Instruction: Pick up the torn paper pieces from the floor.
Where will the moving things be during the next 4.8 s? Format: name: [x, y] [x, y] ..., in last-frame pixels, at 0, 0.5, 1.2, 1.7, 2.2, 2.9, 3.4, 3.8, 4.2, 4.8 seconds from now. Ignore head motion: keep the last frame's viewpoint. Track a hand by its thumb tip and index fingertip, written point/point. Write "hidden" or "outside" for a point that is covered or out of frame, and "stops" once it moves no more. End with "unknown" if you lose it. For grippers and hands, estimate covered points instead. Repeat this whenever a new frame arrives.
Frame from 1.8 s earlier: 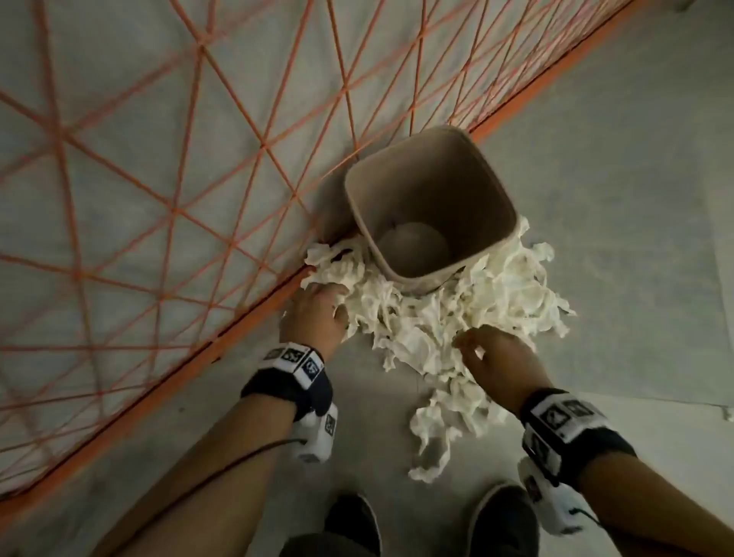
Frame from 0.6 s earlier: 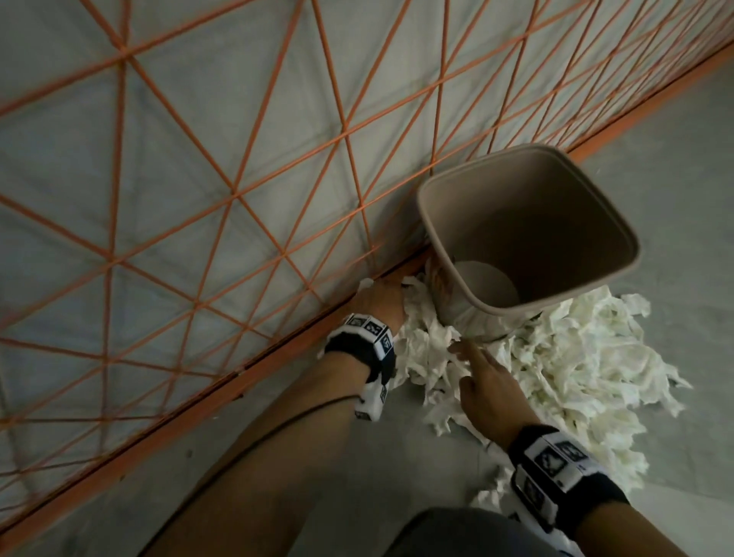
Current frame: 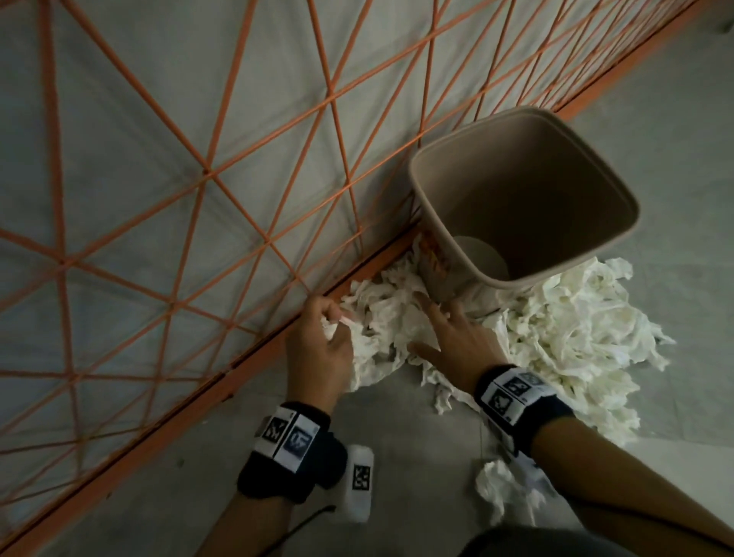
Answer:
bunch of torn white paper: [381, 326] [383, 328] [401, 346] [382, 377] [392, 386] [408, 384] [419, 396] [410, 406] [420, 384] [483, 377]
left hand: [339, 329]/[343, 319] [375, 379]/[365, 356] [373, 345]/[364, 334] [342, 332]/[355, 364] [378, 380]/[373, 357] [373, 313]/[373, 282] [397, 308]/[401, 281] [402, 308]/[394, 301] [399, 310]/[389, 327] [476, 391]/[458, 388]
right hand: [412, 343]/[420, 296] [424, 352]/[430, 314] [450, 354]/[450, 356] [410, 362]/[426, 366] [400, 384]/[404, 363] [427, 369]/[413, 347] [441, 375]/[429, 361] [415, 421]/[411, 362] [448, 401]/[442, 386] [506, 367]/[530, 328]

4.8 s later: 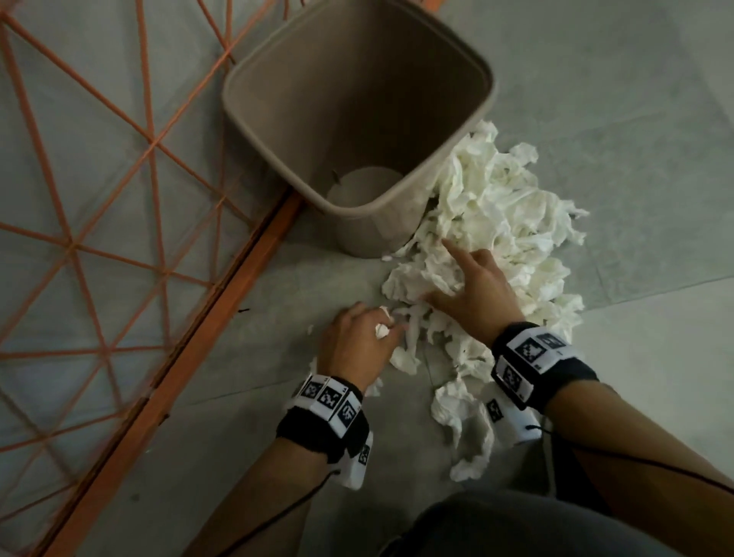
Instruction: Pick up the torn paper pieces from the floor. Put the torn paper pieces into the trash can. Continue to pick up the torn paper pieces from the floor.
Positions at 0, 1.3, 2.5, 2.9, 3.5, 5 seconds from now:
bunch of torn white paper: [419, 308] [499, 316] [373, 99] [365, 152] stops
bunch of torn white paper: [516, 247] [516, 247] [516, 247] [516, 247] [506, 313] [484, 281]
left hand: [404, 326]/[388, 329] [421, 328]/[436, 309] [349, 39]/[374, 20] [474, 243]/[498, 220] [451, 399]/[476, 388] [442, 306]/[442, 296]
right hand: [426, 293]/[441, 245] [558, 273]/[547, 254] [398, 9]/[372, 12] [588, 110]/[558, 90] [515, 367]/[519, 327] [510, 328]/[501, 310]

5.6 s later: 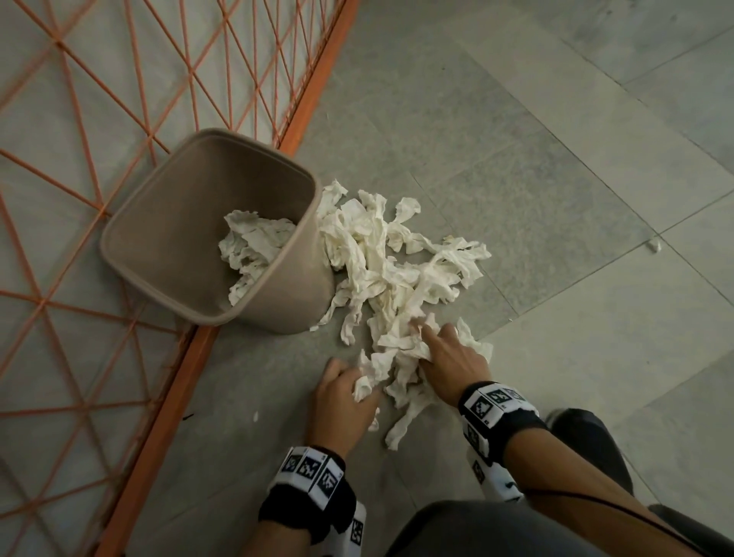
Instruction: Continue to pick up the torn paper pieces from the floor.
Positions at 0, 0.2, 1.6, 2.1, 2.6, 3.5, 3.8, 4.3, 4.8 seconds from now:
bunch of torn white paper: [404, 327] [407, 331] [395, 346] [408, 354] [423, 372] [415, 348] [404, 331] [402, 345] [415, 333]
left hand: [376, 387]/[364, 393] [357, 364]/[357, 340] [366, 389]/[363, 377] [389, 379]/[388, 351] [389, 412]/[390, 380] [377, 357]/[363, 330] [355, 345]/[349, 351] [371, 434]/[381, 399] [360, 324]/[341, 283]
right hand: [422, 360]/[415, 322] [418, 365]/[423, 349] [418, 368]/[396, 335] [417, 364]/[415, 348] [445, 343]/[453, 352] [451, 403]/[451, 390] [454, 340]/[454, 353] [408, 348]/[400, 309] [422, 361]/[435, 367]

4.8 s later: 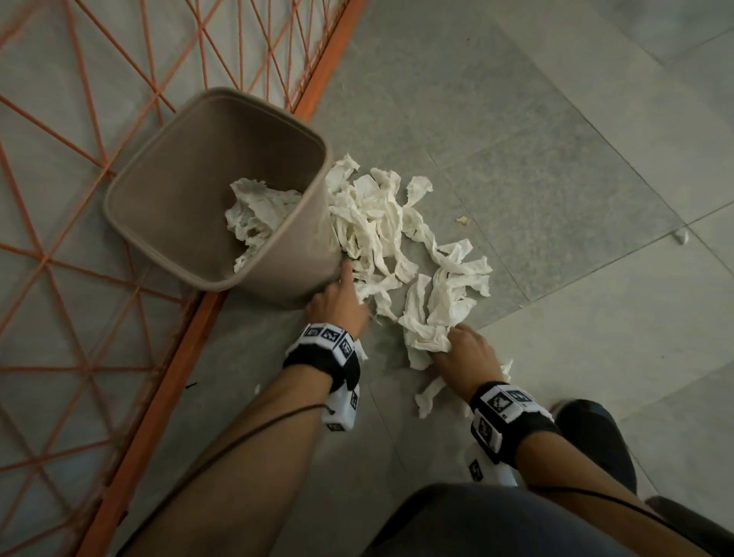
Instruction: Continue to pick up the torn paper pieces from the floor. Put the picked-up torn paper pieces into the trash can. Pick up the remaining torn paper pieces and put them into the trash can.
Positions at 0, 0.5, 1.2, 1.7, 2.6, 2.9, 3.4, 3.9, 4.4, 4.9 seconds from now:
bunch of torn white paper: [422, 316] [403, 299] [379, 346] [246, 141] [252, 212] stops
bunch of torn white paper: [372, 216] [372, 216] [372, 216] [372, 216] [372, 216] [372, 216] [372, 216] [375, 193] [370, 203] [376, 220]
left hand: [366, 303]/[349, 261] [354, 306]/[344, 311] [340, 347]/[325, 367] [54, 93]/outside [185, 191]/[168, 117] outside [416, 154]/[424, 151] [378, 239]/[373, 222] [376, 253]/[371, 221] [393, 255]/[384, 264]
right hand: [428, 343]/[440, 350] [431, 325]/[429, 294] [420, 373]/[419, 362] [224, 119]/[258, 122] [233, 165]/[206, 105] [266, 45]/[245, 34] [448, 111]/[426, 116] [415, 220]/[385, 190] [410, 215]/[404, 208] [368, 223]/[340, 199]

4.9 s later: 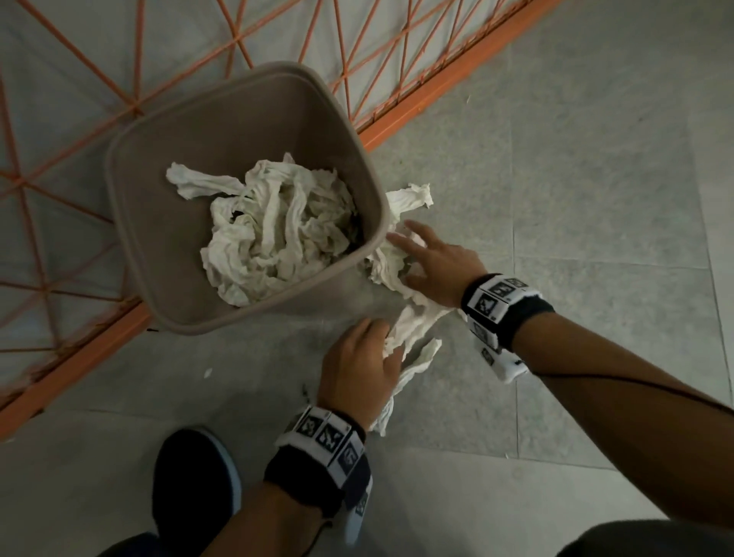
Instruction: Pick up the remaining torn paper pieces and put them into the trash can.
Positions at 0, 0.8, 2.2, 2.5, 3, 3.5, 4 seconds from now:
bunch of torn white paper: [408, 293] [428, 292] [431, 340] [434, 333] [523, 377] [579, 323] [239, 60]
left hand: [402, 344]/[389, 344] [410, 294]/[406, 239] [370, 327]/[381, 306] [391, 405]/[395, 378] [429, 372]/[434, 377] [590, 355]/[563, 338] outside/[201, 0]
right hand: [403, 278]/[389, 235] [459, 301]/[453, 286] [446, 333]/[452, 307] [443, 317]/[444, 301] [526, 343]/[524, 344] [542, 274]/[529, 320] [272, 27]/outside

